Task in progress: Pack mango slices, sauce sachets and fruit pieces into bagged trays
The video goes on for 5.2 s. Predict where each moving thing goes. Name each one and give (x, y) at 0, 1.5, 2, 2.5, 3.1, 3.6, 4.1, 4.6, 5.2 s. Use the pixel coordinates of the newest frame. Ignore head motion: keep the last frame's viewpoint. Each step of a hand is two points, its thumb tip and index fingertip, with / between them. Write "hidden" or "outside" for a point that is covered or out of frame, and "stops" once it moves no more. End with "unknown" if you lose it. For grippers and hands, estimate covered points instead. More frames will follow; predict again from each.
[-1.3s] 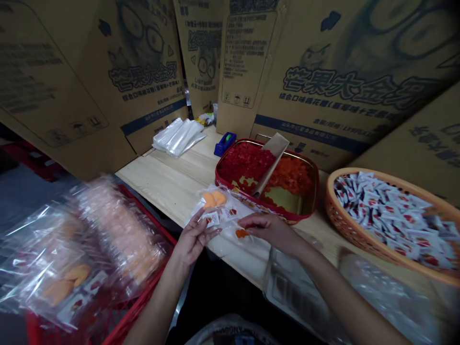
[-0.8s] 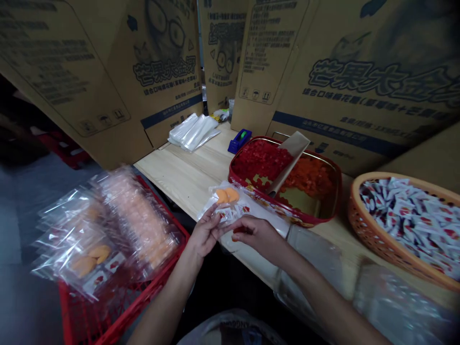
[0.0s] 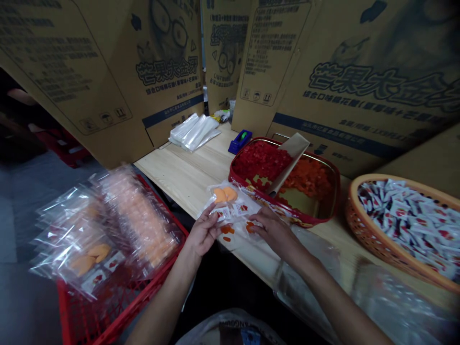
clear plastic compartment tray: (231, 215) (232, 213) (229, 214) (242, 229) (250, 244) (250, 247) (248, 242) (255, 239) (264, 251)
clear plastic tray lid: (308, 273) (308, 273) (308, 273) (308, 273) (308, 273) (310, 282) (338, 301) (330, 311) outside
small orange fruit pieces: (227, 231) (224, 229) (221, 231) (231, 248) (236, 265) (237, 267) (235, 258) (239, 261) (248, 266)
small red fruit pieces: hidden hidden hidden (245, 248) (250, 265) (251, 267) (247, 257) (252, 253) (264, 268)
left hand: (219, 215)/(218, 203) (215, 215)/(213, 202) (213, 215)/(212, 203) (223, 226)/(223, 211) (228, 238)/(227, 223) (229, 241)/(228, 226) (230, 234)/(222, 214) (246, 229)/(240, 215) (328, 305)/(310, 292)
right hand: (253, 226)/(247, 222) (283, 184)/(278, 183) (250, 173)/(251, 174) (279, 230)/(270, 223) (312, 233)/(308, 227) (322, 234)/(311, 229) (325, 212)/(322, 226) (318, 213)/(315, 230) (344, 226)/(327, 243)

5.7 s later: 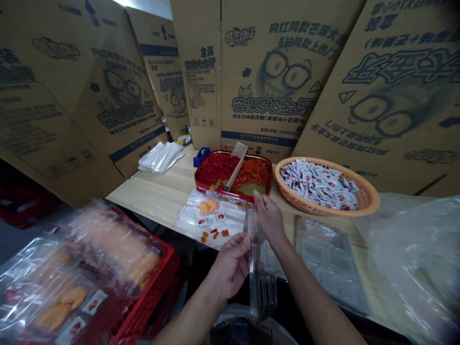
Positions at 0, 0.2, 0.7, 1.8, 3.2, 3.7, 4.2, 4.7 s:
clear plastic compartment tray: (211, 221) (211, 221) (211, 221) (212, 224) (279, 238) (265, 238) (268, 253) (295, 213)
clear plastic tray lid: (260, 261) (264, 261) (263, 257) (213, 224) (276, 238) (262, 239) (264, 253) (291, 212)
clear plastic packaging bag: hidden hidden hidden (209, 224) (209, 224) (209, 218) (217, 227) (227, 243)
small orange fruit pieces: (204, 237) (204, 237) (204, 237) hidden (260, 242) (244, 256) (254, 282) (268, 217)
small red fruit pieces: (215, 234) (215, 234) (215, 234) (212, 236) (275, 250) (260, 261) (270, 282) (284, 229)
left hand: (251, 238)/(249, 238) (253, 244)/(248, 233) (250, 243)/(236, 223) (203, 220)/(194, 206) (215, 210)/(218, 210) (230, 220)/(232, 220) (233, 230)/(228, 216) (234, 235)/(227, 235)
right hand: (256, 192)/(256, 207) (255, 193)/(254, 207) (265, 194)/(268, 204) (215, 213)/(219, 213) (288, 225)/(284, 219) (278, 227)/(274, 221) (273, 233)/(266, 227) (304, 205)/(302, 201)

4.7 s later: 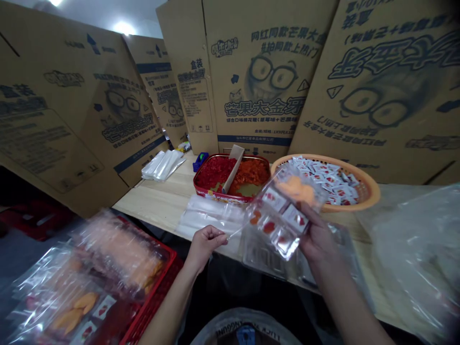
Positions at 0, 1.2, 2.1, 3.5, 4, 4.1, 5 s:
clear plastic compartment tray: (284, 211) (268, 204) (237, 239) outside (89, 329) hidden hidden
clear plastic tray lid: (284, 211) (267, 203) (240, 236) outside (89, 329) hidden hidden
clear plastic packaging bag: (224, 244) (239, 252) (231, 249) outside (92, 329) hidden hidden
small orange fruit pieces: (256, 217) (244, 214) (207, 259) hidden hidden hidden hidden
small red fruit pieces: (269, 227) (257, 222) (221, 263) hidden hidden hidden hidden
left hand: (227, 236)/(223, 237) (225, 234)/(228, 238) (218, 232)/(220, 226) outside unknown
right hand: (294, 203)/(292, 199) (285, 197)/(284, 192) (246, 224)/(249, 201) unknown

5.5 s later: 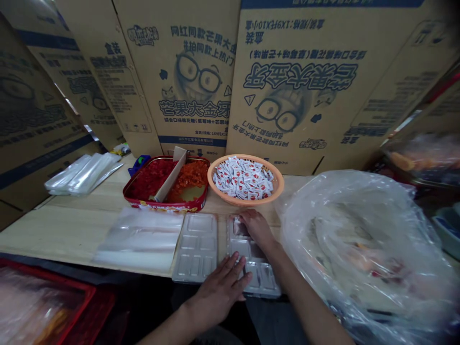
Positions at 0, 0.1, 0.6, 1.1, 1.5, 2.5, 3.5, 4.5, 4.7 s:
clear plastic compartment tray: (252, 254) (251, 254) (251, 252) (262, 269) (285, 287) (319, 311) (321, 311) (256, 276) (237, 270)
orange mango slice: hidden hidden hidden hidden (311, 259) (300, 247) (301, 254) (243, 232) (225, 231)
orange mango slice: hidden hidden hidden hidden hidden hidden (372, 270) (258, 235) (239, 229)
left hand: (236, 295)/(251, 275) (236, 294)/(251, 276) (240, 299)/(253, 275) (258, 258)/(251, 244) (284, 274)/(270, 246) (309, 295)/(292, 249) (305, 292)/(288, 251) (251, 270)/(238, 233) (232, 268)/(224, 232)
right hand: (242, 219)/(240, 218) (242, 219)/(240, 218) (246, 215)/(241, 212) (319, 218)/(310, 212) (321, 268)/(315, 262) (308, 257)/(300, 252) (375, 253)/(373, 254) (265, 243)/(257, 239) (245, 235)/(242, 234)

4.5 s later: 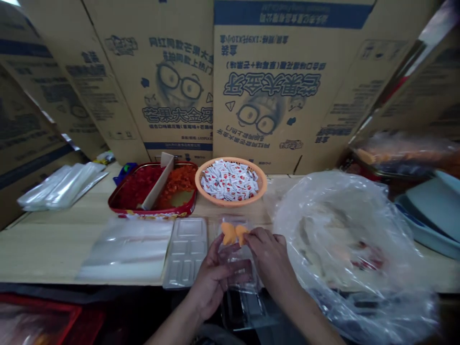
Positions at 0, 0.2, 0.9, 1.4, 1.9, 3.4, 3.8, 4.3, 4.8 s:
clear plastic compartment tray: (241, 273) (224, 269) (170, 252) (170, 243) (161, 238) (151, 238) (137, 238) (102, 246) (95, 237)
orange mango slice: (228, 233) (212, 233) (160, 223) (157, 219) (147, 216) (132, 220) (118, 224) (79, 239) (70, 233)
orange mango slice: (242, 234) (225, 230) (172, 219) (169, 215) (158, 209) (145, 212) (132, 215) (95, 227) (84, 223)
white and red sauce sachet: hidden hidden hidden (216, 179) (162, 225) (141, 237) (126, 242) (90, 255) (82, 247)
white and red sauce sachet: hidden hidden hidden hidden hidden hidden (147, 227) (115, 231) (104, 226)
left hand: (236, 267)/(225, 234) (218, 268)/(211, 234) (157, 250)/(157, 225) (158, 243)/(157, 220) (161, 241)/(150, 217) (142, 247)/(135, 222) (126, 253)/(118, 227) (92, 262)/(81, 242) (85, 253)/(74, 236)
right hand: (249, 241)/(242, 238) (231, 235)/(228, 235) (214, 194)/(212, 191) (209, 183)/(218, 183) (166, 230)/(164, 231) (218, 183)/(218, 185) (153, 216)/(155, 220) unknown

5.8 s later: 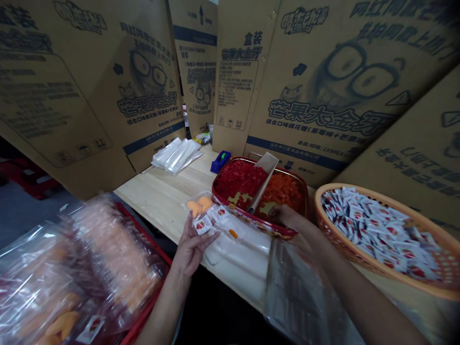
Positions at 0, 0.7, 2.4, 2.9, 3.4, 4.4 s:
clear plastic compartment tray: (212, 223) (217, 222) (203, 223) (201, 226) (201, 226) (228, 256)
orange mango slice: (194, 208) (199, 207) (186, 208) (182, 210) (182, 211) (210, 232)
orange mango slice: (206, 203) (209, 203) (197, 203) (194, 204) (194, 205) (224, 230)
white and red sauce sachet: (202, 224) (207, 224) (194, 224) (190, 226) (191, 229) (214, 254)
white and red sauce sachet: (219, 213) (225, 214) (212, 212) (209, 213) (210, 215) (242, 243)
small orange fruit pieces: (233, 233) (240, 234) (226, 231) (224, 233) (225, 236) (256, 275)
small orange fruit pieces: hidden hidden (207, 246) (204, 250) (204, 253) (226, 290)
left hand: (208, 234)/(194, 209) (213, 235)/(199, 210) (197, 231)/(186, 211) (194, 234)/(182, 211) (194, 238)/(181, 214) (218, 267)/(208, 231)

